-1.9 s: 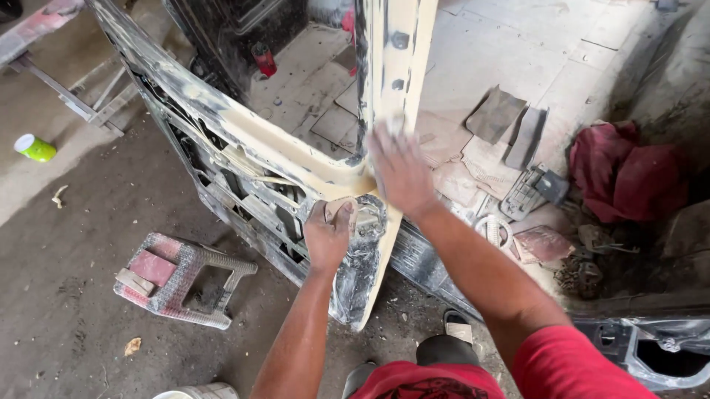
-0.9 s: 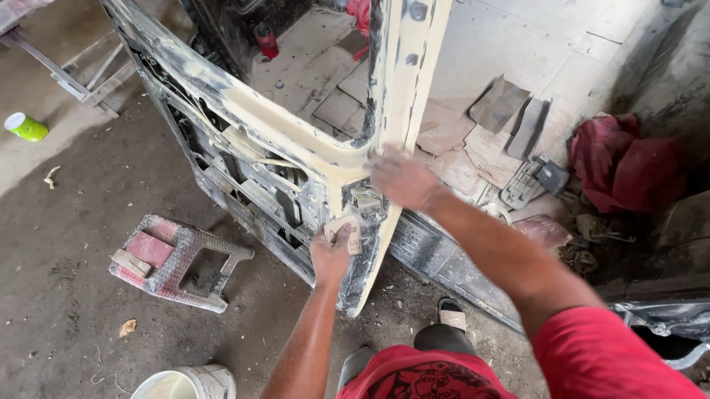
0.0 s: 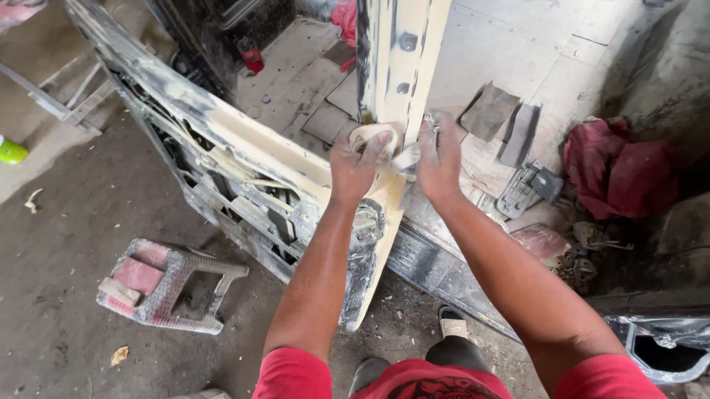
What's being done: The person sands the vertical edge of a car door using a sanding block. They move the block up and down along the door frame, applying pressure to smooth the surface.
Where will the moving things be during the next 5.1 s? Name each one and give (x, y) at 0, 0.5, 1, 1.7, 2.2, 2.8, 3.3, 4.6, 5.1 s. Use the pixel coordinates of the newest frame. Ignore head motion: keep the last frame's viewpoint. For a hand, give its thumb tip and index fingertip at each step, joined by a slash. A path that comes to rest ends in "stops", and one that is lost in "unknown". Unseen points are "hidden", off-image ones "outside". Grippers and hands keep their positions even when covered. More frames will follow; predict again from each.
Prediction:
beige sandpaper block: (374, 137) (370, 151) (392, 112) (386, 107) (372, 147) (323, 202) (332, 211) (413, 179) (388, 177)
small white rag: (406, 158) (401, 159) (401, 163) (400, 164) (397, 166) (340, 110) (379, 206) (385, 216) (342, 148)
left hand: (383, 137)/(377, 131) (378, 147)/(375, 145) (388, 115)/(384, 119) (384, 109)/(376, 108) (377, 140)/(369, 138) (323, 194)/(325, 192) (336, 213)/(334, 204) (391, 227)/(395, 201) (357, 155)/(346, 144)
right hand: (425, 125)/(424, 125) (412, 138)/(412, 138) (414, 138)/(412, 145) (414, 139)/(412, 141) (406, 142)/(408, 143) (372, 115)/(335, 87) (379, 211)/(369, 199) (414, 176)/(416, 175) (381, 178)/(390, 178)

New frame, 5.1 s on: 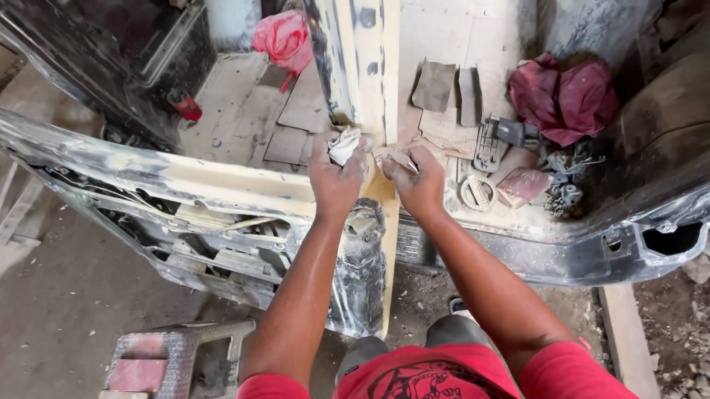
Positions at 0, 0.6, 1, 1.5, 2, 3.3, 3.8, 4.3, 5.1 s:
beige sandpaper block: (396, 160) (408, 134) (411, 143) (406, 150) (409, 132) (406, 110) (406, 155) (413, 108) (404, 166)
small white rag: (345, 145) (364, 142) (359, 140) (360, 150) (361, 149) (362, 152) (359, 151) (361, 154) (361, 160)
left hand: (362, 146)/(347, 140) (378, 135)/(356, 134) (375, 134)/(353, 134) (374, 142)/(351, 142) (375, 143)/(353, 142) (377, 150)/(354, 148) (375, 146)/(353, 146) (375, 152)/(355, 151) (373, 153)/(356, 153)
right hand: (389, 163)/(398, 159) (399, 141)/(404, 142) (396, 145)/(408, 144) (396, 147)/(403, 145) (397, 139)/(410, 135) (394, 124)/(410, 118) (396, 159)/(413, 140) (409, 124)/(433, 105) (400, 151)/(412, 137)

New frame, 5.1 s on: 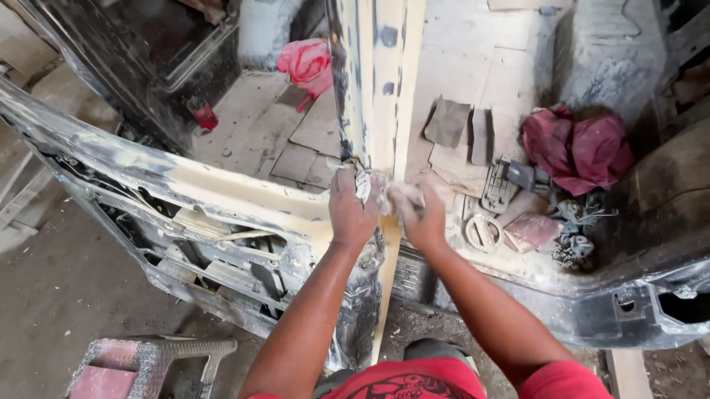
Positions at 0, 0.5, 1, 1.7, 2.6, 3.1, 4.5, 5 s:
beige sandpaper block: (405, 195) (410, 157) (409, 170) (408, 180) (395, 172) (410, 151) (409, 142) (412, 135)
right hand: (403, 180)/(416, 168) (397, 166)/(408, 170) (400, 165)/(412, 156) (398, 172)/(409, 162) (389, 176)/(400, 172) (399, 153)/(406, 151) (397, 142)/(409, 141) (399, 137)/(413, 142)

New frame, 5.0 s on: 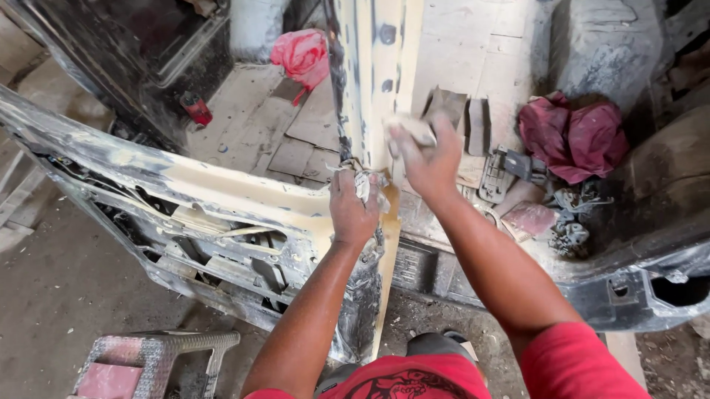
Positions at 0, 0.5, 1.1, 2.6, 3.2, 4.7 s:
beige sandpaper block: (412, 131) (410, 158) (410, 160) (422, 90) (417, 134) (438, 213)
small white rag: (363, 185) (364, 186) (364, 185) hidden hidden (390, 242)
left hand: (374, 179)/(358, 176) (374, 179)/(358, 176) (374, 179)/(358, 176) (375, 181)/(358, 179) (376, 186)/(360, 184) (384, 237)/(382, 228)
right hand: (398, 133)/(413, 137) (402, 142)/(415, 146) (400, 143)/(413, 148) (404, 100)/(418, 95) (400, 123)/(419, 108) (441, 204)/(439, 202)

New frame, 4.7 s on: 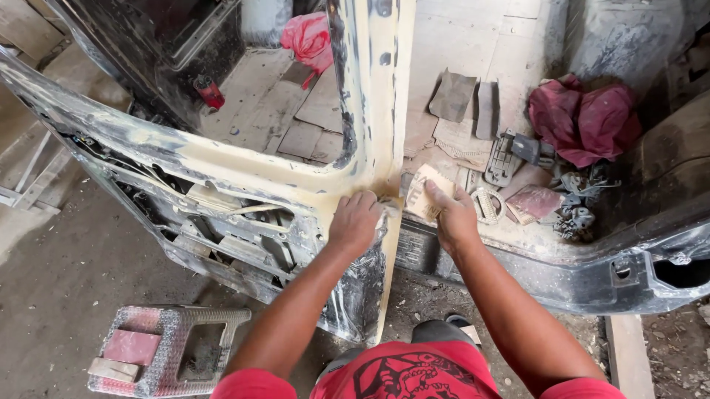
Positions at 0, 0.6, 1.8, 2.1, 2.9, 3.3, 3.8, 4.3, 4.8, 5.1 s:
beige sandpaper block: (428, 192) (373, 215) (373, 146) (372, 138) (373, 116) (373, 108) (374, 118) (376, 134) (376, 123) (375, 122)
small white rag: (383, 219) hidden (394, 148) stops
left hand: (377, 215)/(375, 207) (372, 217)/(378, 226) (370, 149)/(361, 146) (373, 128)/(363, 136) (374, 116)/(363, 126) (374, 117)/(366, 131) (375, 116)/(367, 129) (377, 125)/(370, 134) (375, 122)/(365, 131) (372, 124)/(364, 130)
right hand: (430, 183)/(430, 182) (372, 215)/(370, 215) (384, 112)/(387, 111) (387, 104)/(386, 117) (389, 106)/(391, 122) (388, 108)/(390, 122) (388, 107)/(388, 122) (390, 109)/(391, 123) stops

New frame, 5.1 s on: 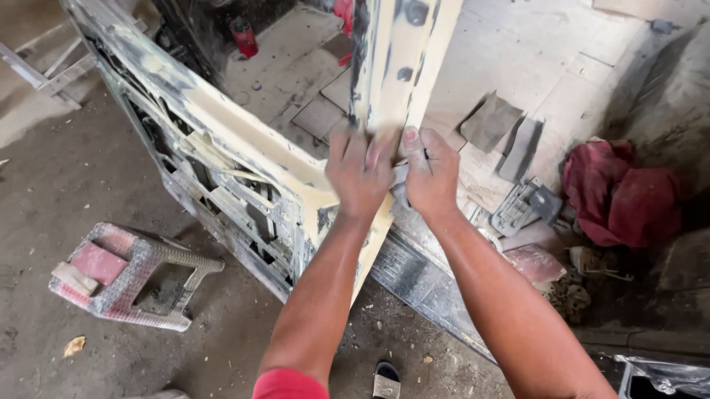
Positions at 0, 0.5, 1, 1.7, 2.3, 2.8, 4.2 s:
beige sandpaper block: (385, 142) (380, 160) (381, 155) (390, 136) (387, 134) (380, 144) (387, 113)
left hand: (381, 143)/(369, 146) (382, 149)/(372, 151) (383, 144)/(372, 154) (384, 141)/(371, 157) (380, 148)/(370, 156) (378, 143)/(365, 156) (378, 125)/(366, 129)

